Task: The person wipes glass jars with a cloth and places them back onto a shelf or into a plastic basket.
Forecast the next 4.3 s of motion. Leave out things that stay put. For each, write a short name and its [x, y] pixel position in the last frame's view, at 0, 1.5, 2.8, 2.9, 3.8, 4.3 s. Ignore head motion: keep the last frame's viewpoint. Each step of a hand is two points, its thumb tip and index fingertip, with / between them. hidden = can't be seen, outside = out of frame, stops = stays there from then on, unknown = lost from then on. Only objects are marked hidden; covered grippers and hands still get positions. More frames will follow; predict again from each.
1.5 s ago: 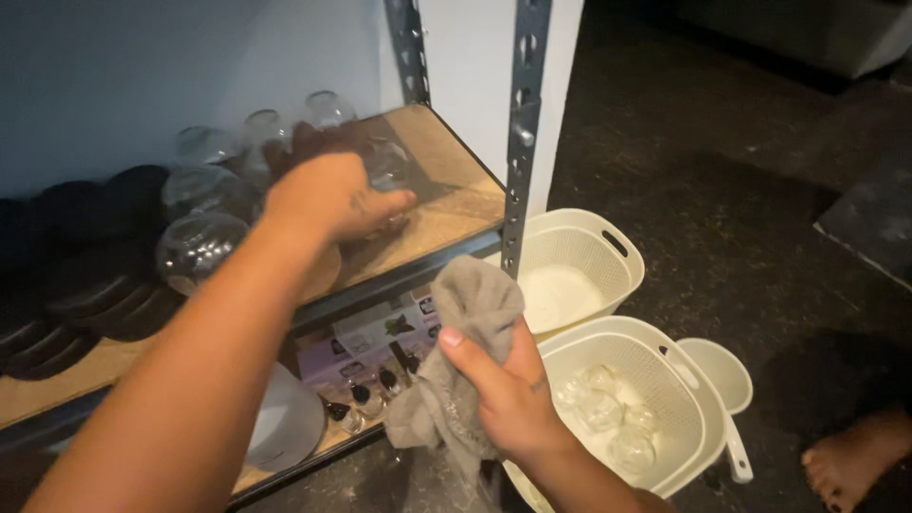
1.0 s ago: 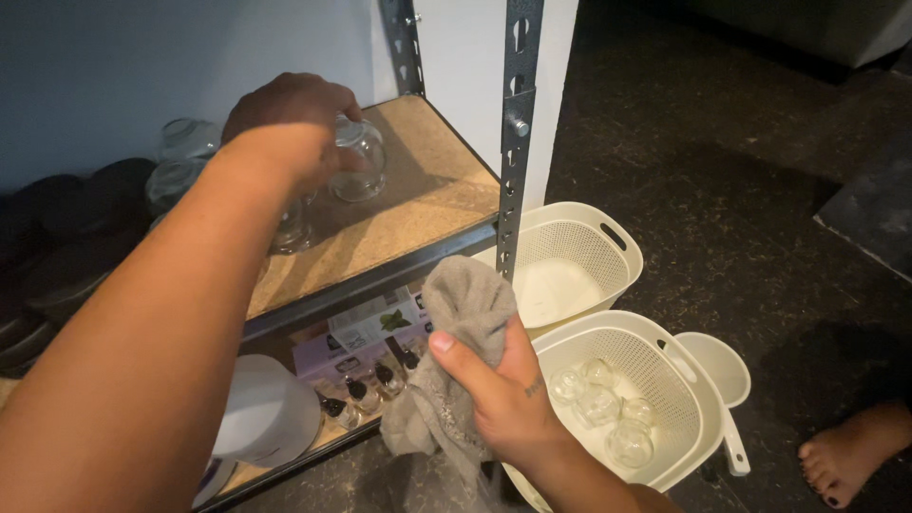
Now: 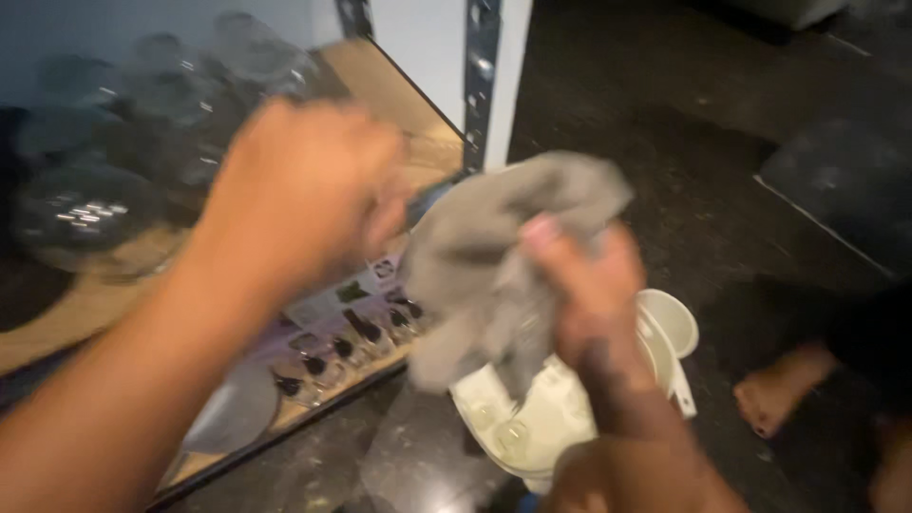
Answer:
grey cloth: [499, 264] [523, 447] [337, 406] [349, 350] [251, 502] [316, 507]
small round glass jar: hidden [485, 413] [187, 429] [216, 417] [234, 455] [247, 482]
left hand: [393, 196]/[368, 184] outside [206, 468]/[190, 365] [232, 455]/[224, 361] [196, 466]/[249, 418] [262, 496]/[239, 487]
right hand: [529, 236]/[520, 217] [496, 439]/[487, 397] [364, 338]/[370, 306] [378, 352]/[397, 311] outside/[240, 406] [289, 424]/[259, 420]

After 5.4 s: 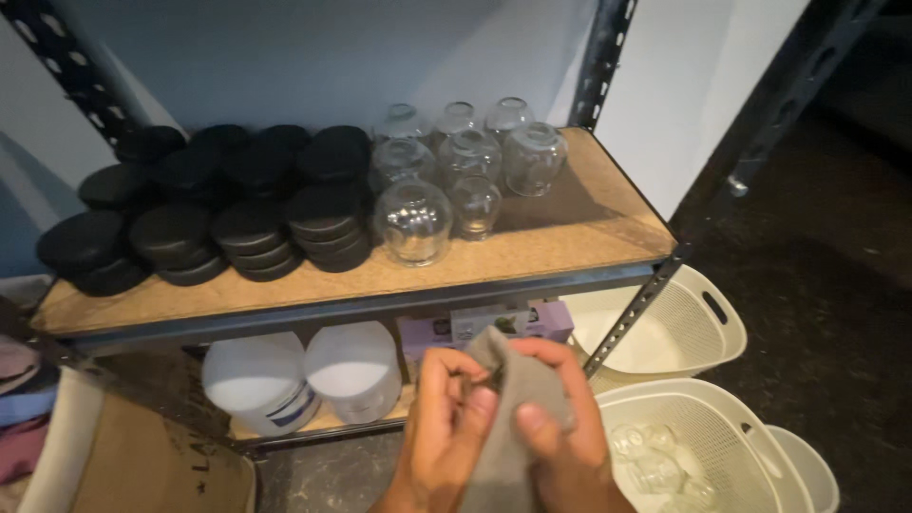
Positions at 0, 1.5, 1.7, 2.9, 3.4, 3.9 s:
grey cloth: [510, 420] [589, 380] [558, 408] [533, 438] [512, 441] [490, 480]
small round glass jar: hidden [476, 379] [489, 393] [451, 367] [455, 377] [473, 402]
left hand: [487, 394]/[481, 380] [495, 395]/[473, 359] [525, 420]/[514, 345] [477, 377]/[449, 324] [483, 379]/[462, 336] [496, 385]/[493, 373]
right hand: [520, 413]/[514, 353] [664, 340]/[669, 326] [559, 373]/[568, 354] [550, 408]/[540, 340] [511, 401]/[509, 379] [466, 480]/[470, 459]

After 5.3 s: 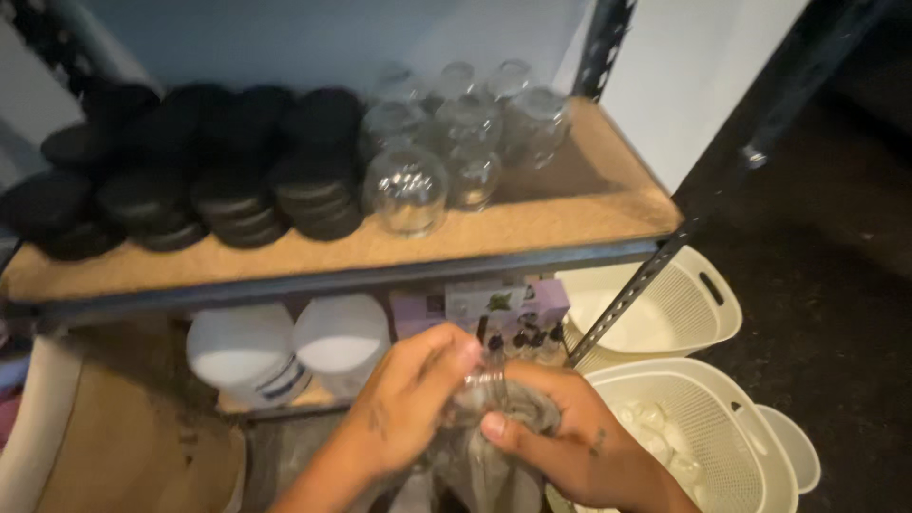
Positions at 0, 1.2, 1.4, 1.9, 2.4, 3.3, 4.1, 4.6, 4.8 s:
grey cloth: [499, 456] [536, 373] [511, 407] [569, 414] [501, 392] [550, 412] [525, 410] [586, 376] [578, 374]
small round glass jar: [473, 395] [476, 362] [466, 360] [454, 344] [463, 363] [486, 412] [475, 404] [523, 385] [513, 382]
left hand: [467, 344]/[474, 366] [507, 387]/[487, 319] [467, 361]/[478, 325] [450, 326]/[464, 320] [459, 338]/[483, 345] [519, 449]/[510, 362] [504, 386]/[515, 402] [553, 444]/[538, 340] [542, 428]/[540, 347]
right hand: [485, 419]/[457, 397] [522, 405]/[540, 325] [518, 435]/[504, 323] [599, 435]/[632, 316] [531, 394]/[519, 326] [558, 403]/[526, 354] [555, 439]/[542, 353] [573, 440]/[558, 379] [561, 400]/[547, 349]

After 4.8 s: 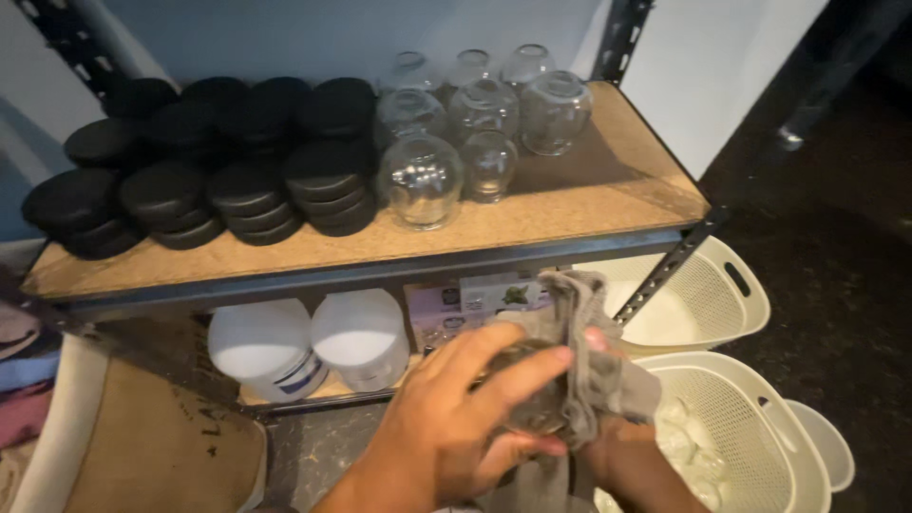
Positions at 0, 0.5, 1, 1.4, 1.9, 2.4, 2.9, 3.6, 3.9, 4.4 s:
grey cloth: [598, 378] [516, 406] [588, 365] [621, 328] [499, 394] [566, 389] [530, 414] [542, 391] [549, 377] [480, 405]
small round glass jar: [530, 388] [488, 363] [440, 334] [460, 327] [484, 365] [514, 411] [503, 413] [490, 414] [500, 421] hidden
left hand: [562, 439]/[559, 355] [482, 361]/[499, 367] [416, 328]/[455, 298] [443, 327]/[457, 311] [459, 345]/[478, 353] [531, 434]/[506, 382] [484, 359]/[491, 380] [495, 407]/[480, 401] [489, 398]/[489, 392] [472, 358]/[479, 340]
right hand: [581, 405]/[565, 351] [532, 447]/[545, 353] [644, 362]/[639, 298] [679, 359]/[652, 330] [479, 449]/[507, 356] [553, 404]/[556, 333] [505, 446]/[529, 346] [574, 425]/[565, 402] [536, 386]/[531, 381] [467, 456]/[482, 374]

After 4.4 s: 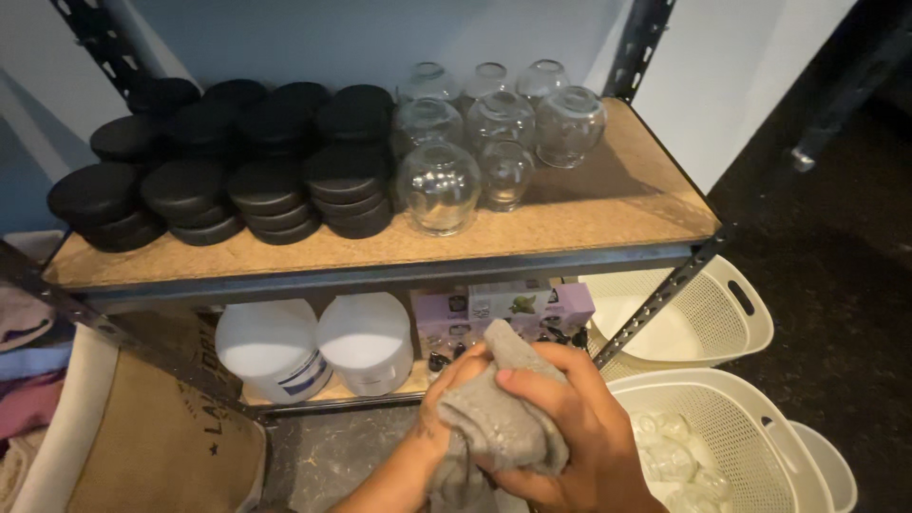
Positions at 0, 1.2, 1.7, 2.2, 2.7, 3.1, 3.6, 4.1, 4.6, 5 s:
grey cloth: [499, 413] [598, 372] [563, 373] [497, 435] [565, 428] [486, 442] [545, 415] [507, 398] [563, 412] [605, 239]
small round glass jar: hidden hidden hidden hidden hidden hidden hidden hidden [526, 387] [547, 274]
left hand: [483, 368]/[490, 349] [536, 434]/[514, 409] [500, 377]/[491, 374] [544, 332]/[557, 362] [543, 471]/[507, 461] [479, 346]/[516, 371] [527, 453]/[494, 442] [455, 343]/[483, 332] [490, 340]/[510, 372] [531, 376]/[530, 364]
right hand: [486, 465]/[502, 383] [582, 357]/[570, 356] [561, 398]/[538, 344] [489, 473]/[509, 383] [548, 430]/[534, 352] [479, 502]/[493, 409] [541, 403]/[532, 385] [485, 448]/[529, 336] [507, 460]/[529, 342] [574, 204]/[612, 172]

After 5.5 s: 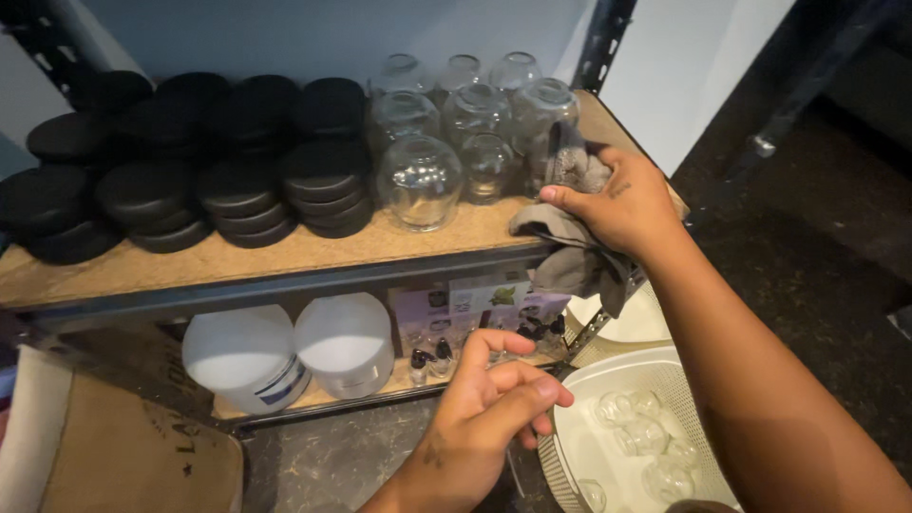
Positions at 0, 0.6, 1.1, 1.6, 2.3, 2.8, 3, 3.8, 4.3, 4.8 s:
grey cloth: [573, 228] [687, 381] [640, 499] [651, 465] [691, 458] [607, 355] [614, 197] [603, 221] [579, 221] [609, 208]
small round glass jar: [549, 168] [552, 164] [552, 164] [552, 164] [552, 164] [552, 164] [552, 164] [559, 153] stops
round glass jar: [641, 436] [641, 436] [641, 436] [647, 431] [655, 423] [513, 400] [512, 392] [514, 394] [520, 400] [523, 402]
left hand: [547, 386]/[531, 360] outside/[581, 466] outside/[568, 497] outside/[544, 509] [603, 496]/[579, 435] [525, 361]/[528, 340] [521, 358]/[530, 343] [537, 369]/[538, 349] [543, 376]/[543, 352] [550, 379]/[550, 356]
right hand: [544, 192]/[576, 171] [665, 348]/[669, 348] [635, 467]/[635, 460] [620, 445]/[662, 430] [668, 434]/[663, 408] [589, 338]/[569, 270] [630, 134]/[627, 110] [568, 154]/[581, 84] [554, 145]/[574, 148] [607, 79]/[592, 111]

